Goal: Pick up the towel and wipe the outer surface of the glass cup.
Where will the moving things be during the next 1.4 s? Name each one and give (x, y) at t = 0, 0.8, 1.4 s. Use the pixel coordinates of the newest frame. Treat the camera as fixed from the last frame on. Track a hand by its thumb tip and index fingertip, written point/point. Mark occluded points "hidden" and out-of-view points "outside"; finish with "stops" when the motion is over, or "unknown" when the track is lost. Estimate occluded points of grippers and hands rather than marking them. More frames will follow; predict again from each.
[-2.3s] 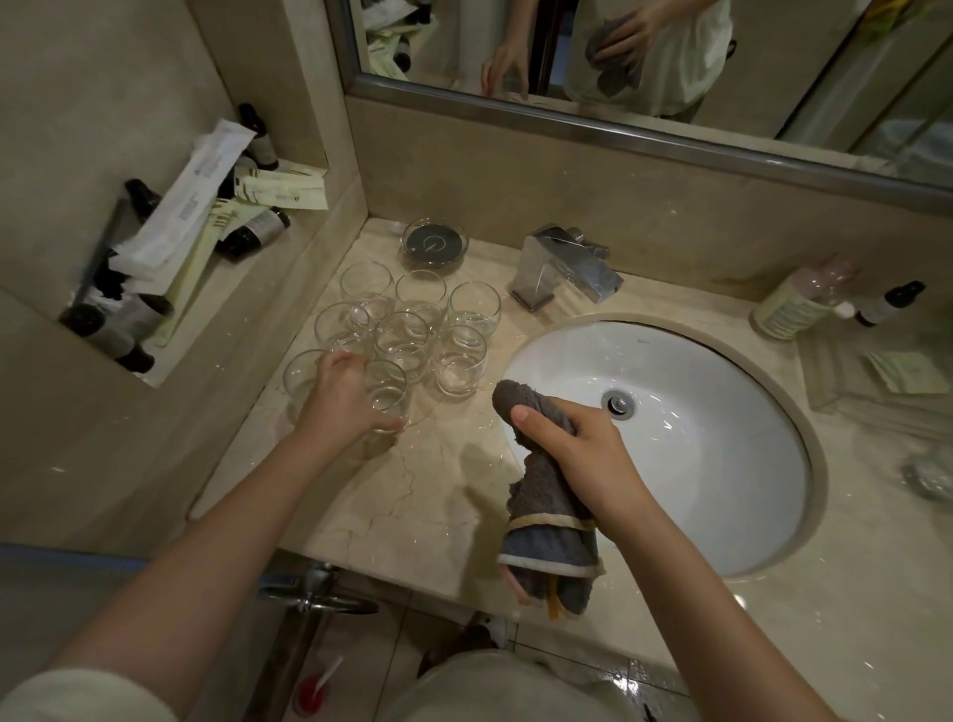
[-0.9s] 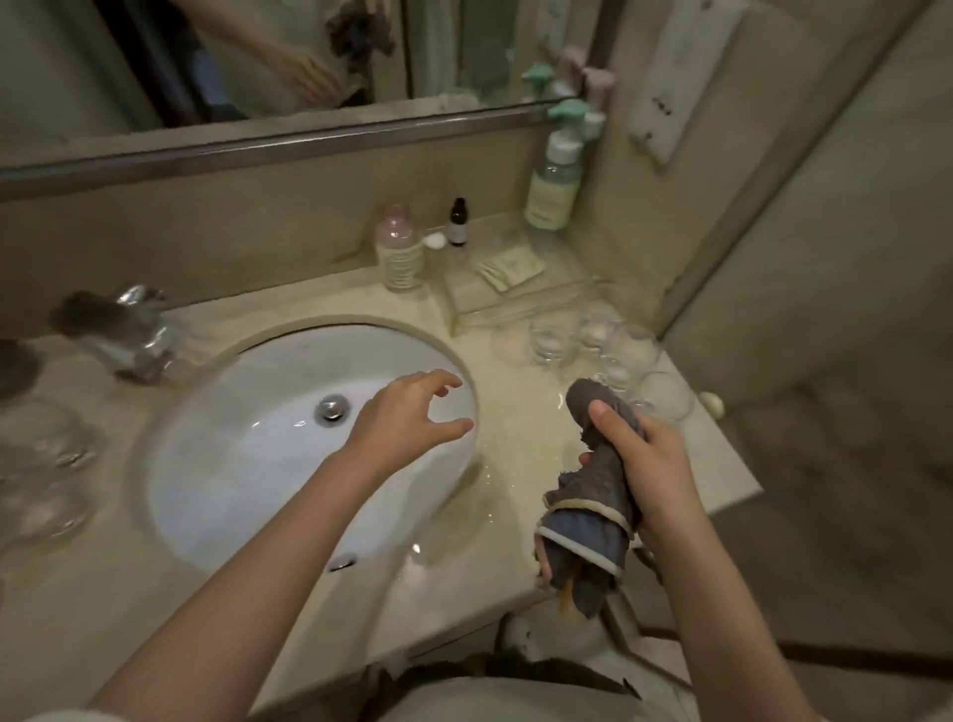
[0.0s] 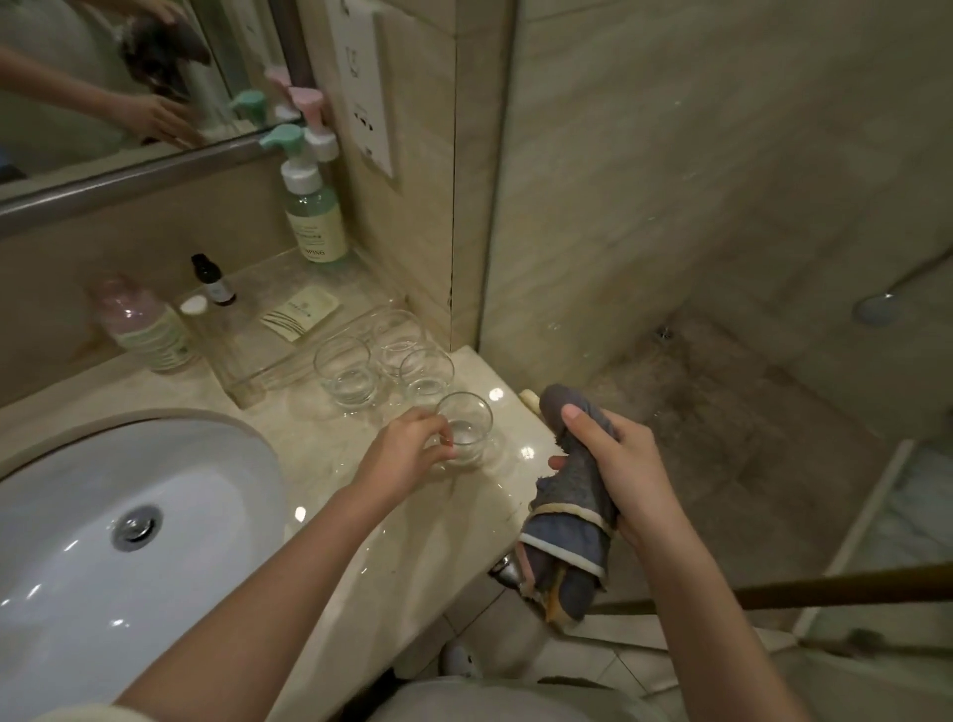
gray towel with striped edge: (570, 503) (478, 423) (424, 468)
clear glass tumbler: (463, 427) (418, 359) hidden
left hand: (453, 452)/(445, 446) (389, 290)/(413, 247) (440, 345)/(290, 121)
right hand: (560, 407)/(557, 433) (502, 306)/(479, 282) (444, 310)/(416, 241)

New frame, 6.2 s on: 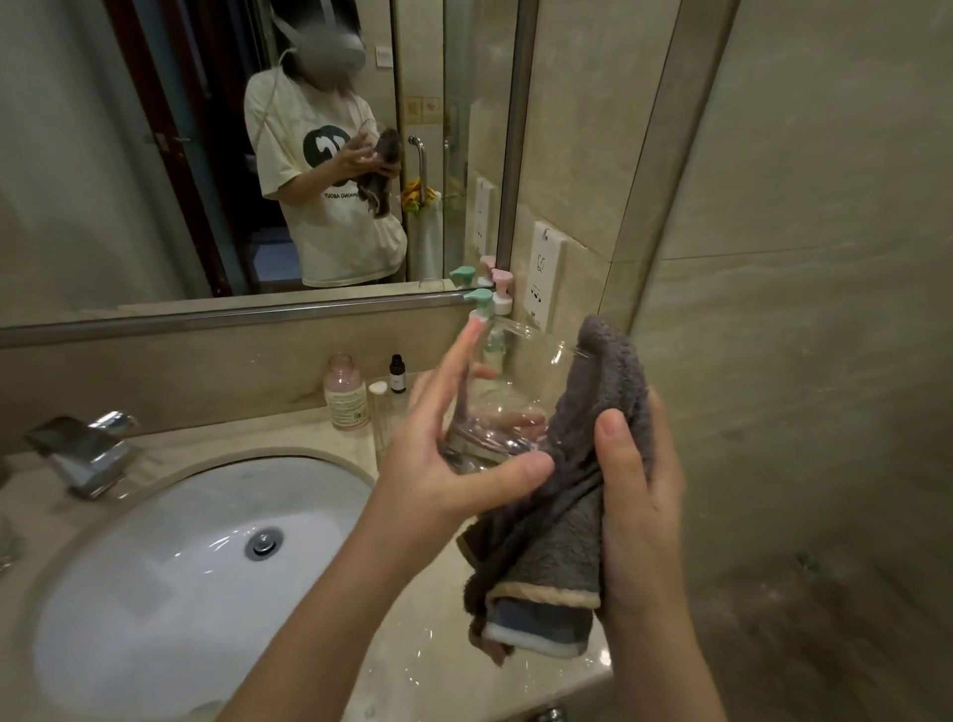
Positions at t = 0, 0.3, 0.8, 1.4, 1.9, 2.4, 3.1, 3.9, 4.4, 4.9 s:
gray towel with striped edge: hidden (567, 525) (401, 553) (90, 596) outside outside outside outside outside outside
clear glass tumbler: hidden (449, 407) (296, 479) outside outside outside outside outside outside outside

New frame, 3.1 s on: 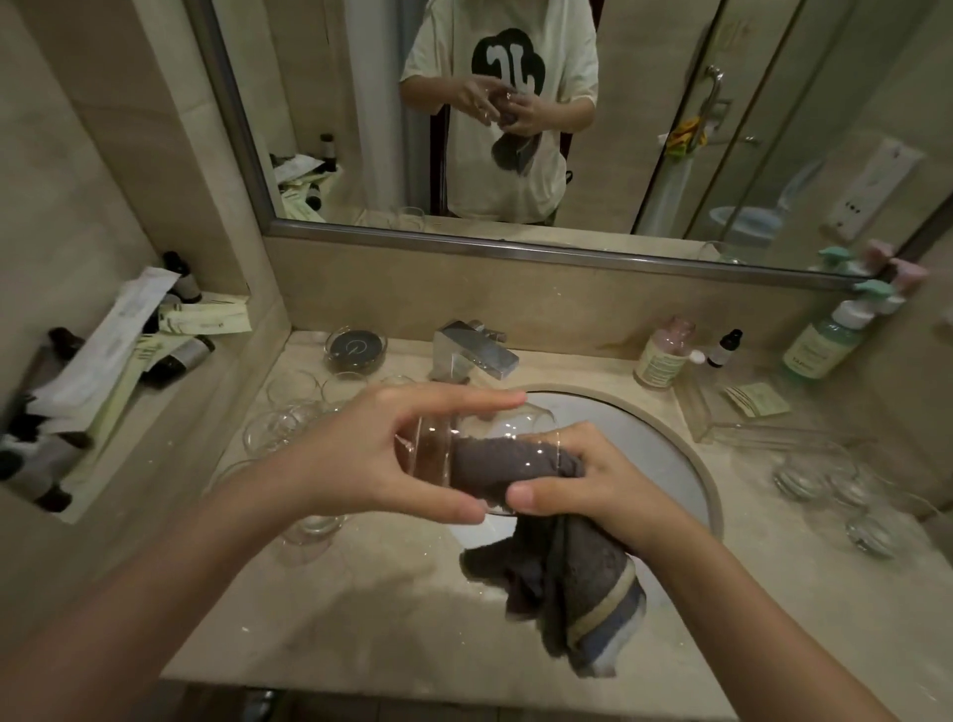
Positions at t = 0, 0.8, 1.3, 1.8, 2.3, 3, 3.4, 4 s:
gray towel with striped edge: (566, 551) (567, 556) (659, 597) (711, 613) (660, 601) (587, 575) (530, 527) (520, 551)
clear glass tumbler: (484, 457) (477, 480) (569, 484) (605, 503) (552, 504) (454, 531) (399, 513) (374, 507)
left hand: (487, 516)/(529, 396) (471, 474)/(507, 384) (590, 509)/(622, 399) (640, 575)/(697, 450) (570, 602)/(632, 449) (499, 555)/(532, 457) (420, 557)/(424, 431) (392, 532)/(371, 459)
right hand: (499, 492)/(496, 498) (485, 479)/(473, 502) (594, 530)/(589, 536) (647, 526)/(642, 547) (585, 552)/(573, 540) (488, 560)/(471, 531) (481, 474)/(480, 463) (495, 485)/(491, 489)

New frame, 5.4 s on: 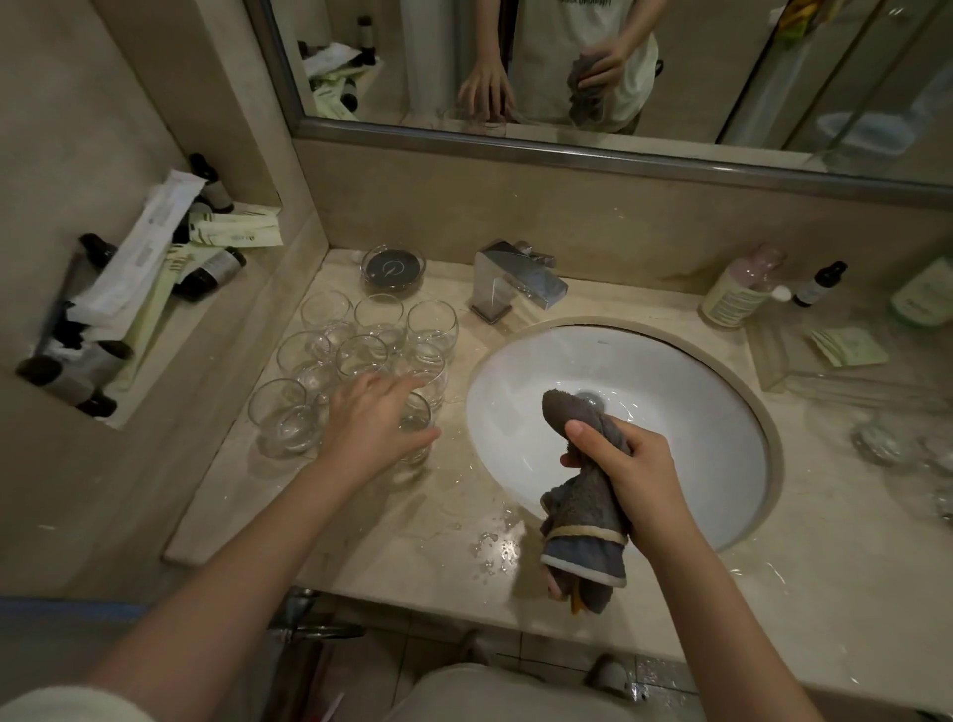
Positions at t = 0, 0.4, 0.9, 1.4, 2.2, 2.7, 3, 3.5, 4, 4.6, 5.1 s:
gray towel with striped edge: (585, 503) (742, 533) outside outside outside outside outside outside outside outside outside
clear glass tumbler: (882, 438) (882, 438) (882, 438) (879, 431) (945, 455) outside outside outside outside outside outside
left hand: (447, 430)/(423, 379) (608, 431)/(604, 388) (871, 461)/(854, 417) (909, 453)/(913, 441) outside outside outside outside outside outside outside
right hand: (568, 423)/(570, 445) (740, 450)/(732, 472) outside outside outside outside outside outside outside outside outside

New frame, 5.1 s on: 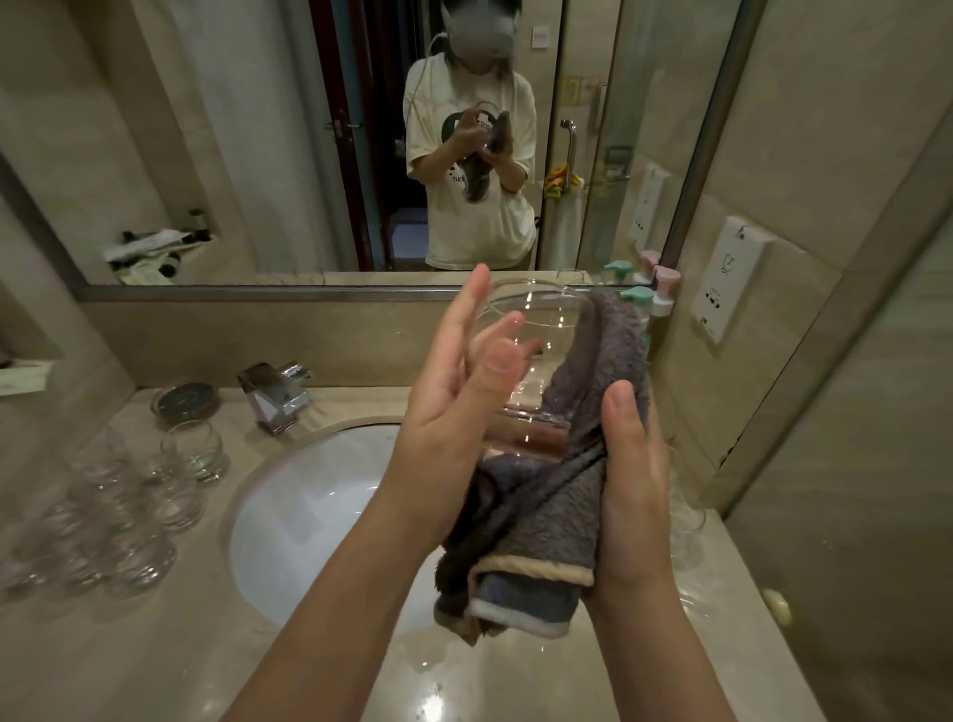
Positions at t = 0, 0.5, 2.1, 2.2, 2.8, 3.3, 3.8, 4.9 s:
gray towel with striped edge: (548, 491) (555, 480) (444, 471) (412, 459) (179, 505) (99, 532) (4, 563) outside
clear glass tumbler: (529, 372) (537, 367) (390, 392) (353, 395) (131, 454) (43, 476) outside outside
left hand: (543, 339)/(499, 260) (553, 361)/(501, 265) (432, 465)/(367, 332) (388, 466)/(341, 321) (110, 493)/(171, 380) (38, 515)/(79, 406) outside/(9, 422) outside
right hand: (596, 382)/(575, 334) (596, 378)/(591, 326) (468, 386)/(450, 342) (430, 372)/(419, 338) (89, 480)/(141, 468) (49, 484)/(102, 509) outside/(20, 525) outside

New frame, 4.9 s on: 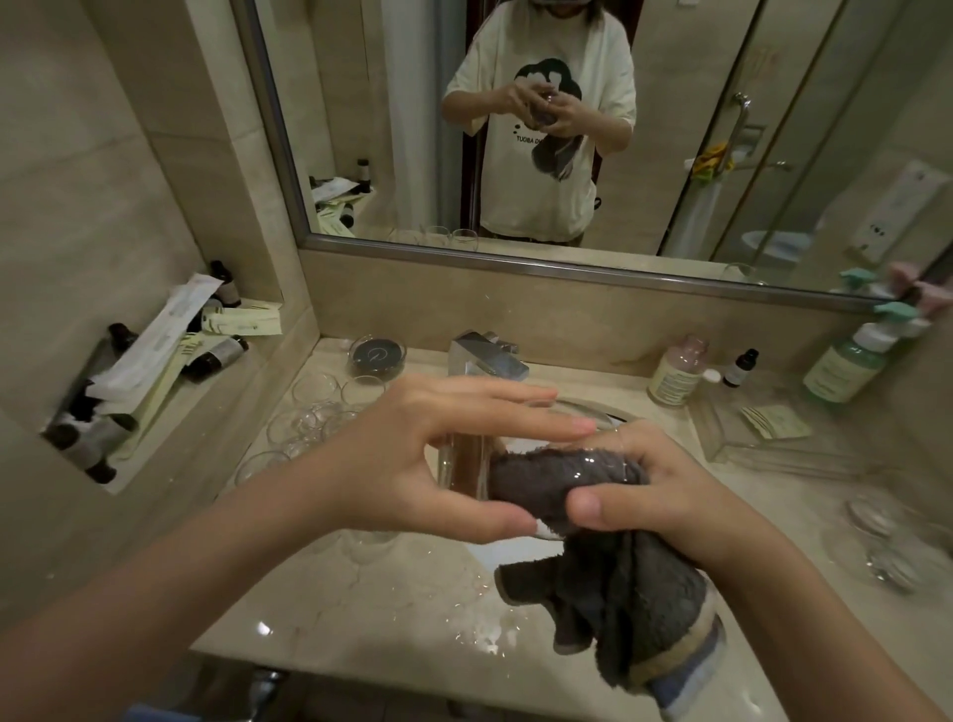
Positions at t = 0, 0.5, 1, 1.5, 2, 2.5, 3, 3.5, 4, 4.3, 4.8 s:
gray towel with striped edge: (625, 573) (609, 576) (600, 580) (602, 566) (587, 550) (548, 576) (436, 536) (398, 567) (390, 575) (385, 577) (409, 583)
clear glass tumbler: (524, 473) (518, 474) (505, 486) (511, 477) (490, 448) (401, 518) (256, 538) (215, 548) (227, 538) stops
left hand: (538, 513)/(585, 402) (530, 527)/(581, 408) (518, 534)/(573, 409) (517, 525)/(574, 394) (493, 500)/(544, 379) (449, 541)/(498, 455) (281, 564)/(302, 465) (260, 554)/(223, 496) (261, 550)/(221, 502) (264, 550)/(219, 507) (267, 544)/(230, 494)
right hand: (565, 507)/(585, 521) (557, 519)/(571, 521) (532, 541)/(554, 530) (533, 524)/(542, 522) (510, 519)/(517, 510) (434, 558)/(440, 536) (369, 490)/(389, 489) (357, 495)/(379, 518) (353, 506)/(364, 526) (352, 510)/(359, 527) (378, 504)/(391, 526)

